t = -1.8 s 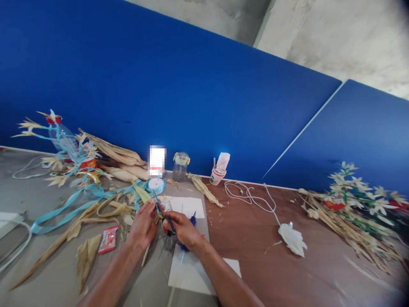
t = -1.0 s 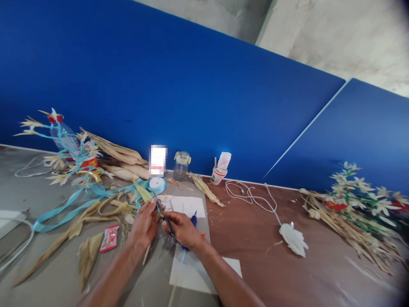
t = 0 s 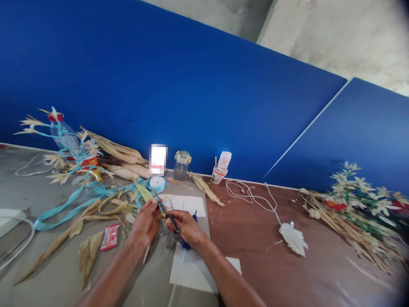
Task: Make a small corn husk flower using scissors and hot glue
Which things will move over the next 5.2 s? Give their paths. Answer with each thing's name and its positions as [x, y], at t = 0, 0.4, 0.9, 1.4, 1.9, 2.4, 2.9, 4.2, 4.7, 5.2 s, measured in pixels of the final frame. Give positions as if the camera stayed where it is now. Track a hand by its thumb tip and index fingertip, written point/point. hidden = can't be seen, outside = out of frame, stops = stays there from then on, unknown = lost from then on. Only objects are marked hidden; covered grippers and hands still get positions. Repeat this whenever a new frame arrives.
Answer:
black-handled scissors: [167, 215] [168, 215] [168, 214] [169, 214] [170, 214] [172, 214] [172, 213] [176, 213] [190, 203] [174, 210]
small corn husk piece: [160, 211] [161, 212] [162, 214] [162, 213] [163, 213] [163, 213] [164, 212] [165, 210] [165, 206] [158, 199]
left hand: [160, 200]/[160, 201] [160, 200]/[159, 201] [161, 202]/[159, 203] [162, 202]/[162, 203] [162, 203]/[161, 204] [163, 203]/[161, 205] [165, 204]/[163, 205] [169, 206]/[167, 208] [167, 202]/[167, 199] [161, 199]/[158, 199]
right hand: [165, 221]/[165, 227] [163, 222]/[162, 224] [164, 219]/[167, 225] [164, 219]/[167, 227] [164, 219]/[168, 226] [165, 218]/[171, 226] [167, 214]/[173, 223] [172, 211]/[172, 220] [181, 201]/[183, 204] [173, 215]/[176, 202]

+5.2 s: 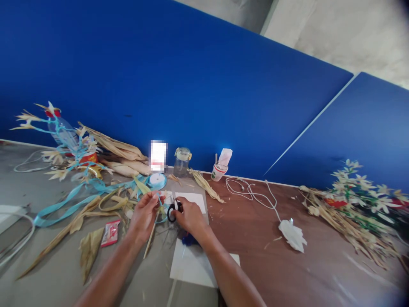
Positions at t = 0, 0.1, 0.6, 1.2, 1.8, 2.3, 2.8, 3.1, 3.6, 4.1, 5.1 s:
black-handled scissors: [174, 207] [173, 210] [168, 216] [169, 221] stops
small corn husk piece: [158, 196] [159, 196] [160, 197] [158, 197] [163, 196] [164, 199] [152, 197] [167, 199] [168, 201] [165, 198] [163, 198]
left hand: [161, 196]/[158, 196] [160, 196]/[158, 197] [162, 197]/[161, 197] [161, 196]/[161, 197] [162, 197]/[161, 197] [165, 200]/[164, 199] [150, 192]/[149, 195] [161, 195]/[165, 195] [168, 201]/[168, 198] [165, 198]/[163, 197] [163, 199]/[162, 198]
right hand: [173, 211]/[176, 199] [172, 213]/[175, 203] [172, 215]/[174, 209] [173, 202]/[172, 196] [165, 204]/[163, 196] [168, 204]/[166, 205] [174, 198]/[175, 201] [170, 202]/[170, 206] [168, 208]/[168, 209] [183, 192]/[184, 197] [198, 242]/[194, 234]

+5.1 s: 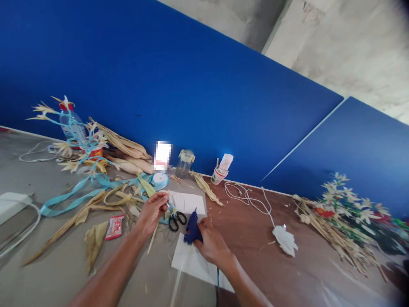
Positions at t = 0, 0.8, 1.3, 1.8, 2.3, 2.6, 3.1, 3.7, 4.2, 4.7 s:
blue hot glue gun: [193, 229] [189, 212] [188, 212] [188, 213] [186, 214] [187, 214] [186, 214] [194, 213] [192, 223] [191, 232]
right hand: [199, 241]/[195, 233] [181, 221]/[183, 218] [181, 221]/[186, 221] [181, 221]/[186, 222] [181, 221]/[187, 223] [181, 222]/[186, 223] [181, 221]/[187, 222] [188, 218]/[193, 220] [190, 236]/[197, 225] [181, 221]/[181, 207]

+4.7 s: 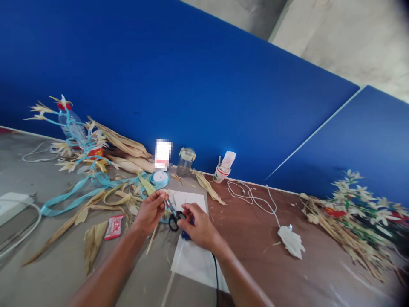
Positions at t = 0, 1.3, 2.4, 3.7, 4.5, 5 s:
small corn husk piece: [166, 197] [170, 200] [180, 198] [171, 197] [163, 194] hidden
left hand: [167, 194]/[165, 196] [168, 195]/[165, 202] [176, 206]/[179, 207] [169, 197]/[171, 205] [163, 196]/[165, 198] [164, 202]/[168, 195]
right hand: [179, 222]/[180, 207] [174, 204]/[175, 195] [180, 200]/[184, 187] [175, 192]/[175, 193] [169, 166]/[168, 171] [167, 170]/[167, 175]

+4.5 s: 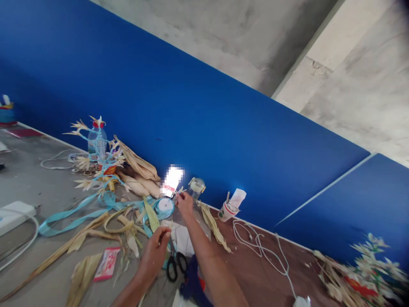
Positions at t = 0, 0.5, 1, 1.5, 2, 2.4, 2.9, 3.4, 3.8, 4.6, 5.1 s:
left hand: [171, 232]/[171, 234] [168, 238]/[173, 229] [168, 241]/[173, 230] [169, 241]/[172, 231] [169, 238]/[172, 233] [171, 235]/[168, 241] [164, 234]/[166, 238] [167, 237]/[170, 236] stops
right hand: [178, 194]/[177, 199] [175, 198]/[174, 203] [173, 199]/[173, 203] [173, 200]/[172, 204] [182, 215]/[181, 209] [182, 233]/[181, 244] [182, 196]/[179, 196] [172, 187]/[174, 179] [172, 194]/[167, 183] [165, 198]/[166, 199] [161, 201]/[163, 202]

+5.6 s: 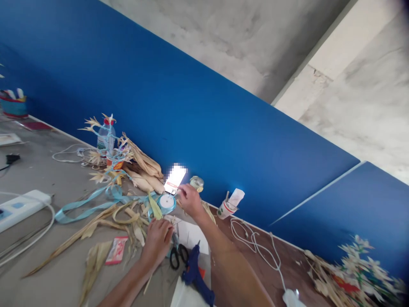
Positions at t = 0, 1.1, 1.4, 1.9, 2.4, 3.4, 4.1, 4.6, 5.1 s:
small corn husk piece: hidden hidden hidden [181, 224] [181, 225] [182, 224] [183, 228] [186, 230] [187, 230]
thin corn husk strip: hidden hidden hidden [189, 216] [191, 213] [198, 218] [196, 223] [189, 227] [190, 226]
left hand: [171, 226]/[172, 231] [162, 216]/[163, 219] [164, 217]/[164, 220] [179, 222]/[179, 222] [183, 227]/[177, 231] [183, 227]/[179, 230] [185, 230]/[181, 233] [187, 233]/[182, 237] [186, 231]/[185, 235]
right hand: [180, 191]/[176, 189] [167, 234]/[172, 231] [170, 238]/[173, 235] [187, 220]/[184, 222] [202, 219]/[199, 222] [211, 218]/[210, 228] [206, 219]/[208, 234] [188, 228]/[188, 233] [190, 228]/[189, 235]

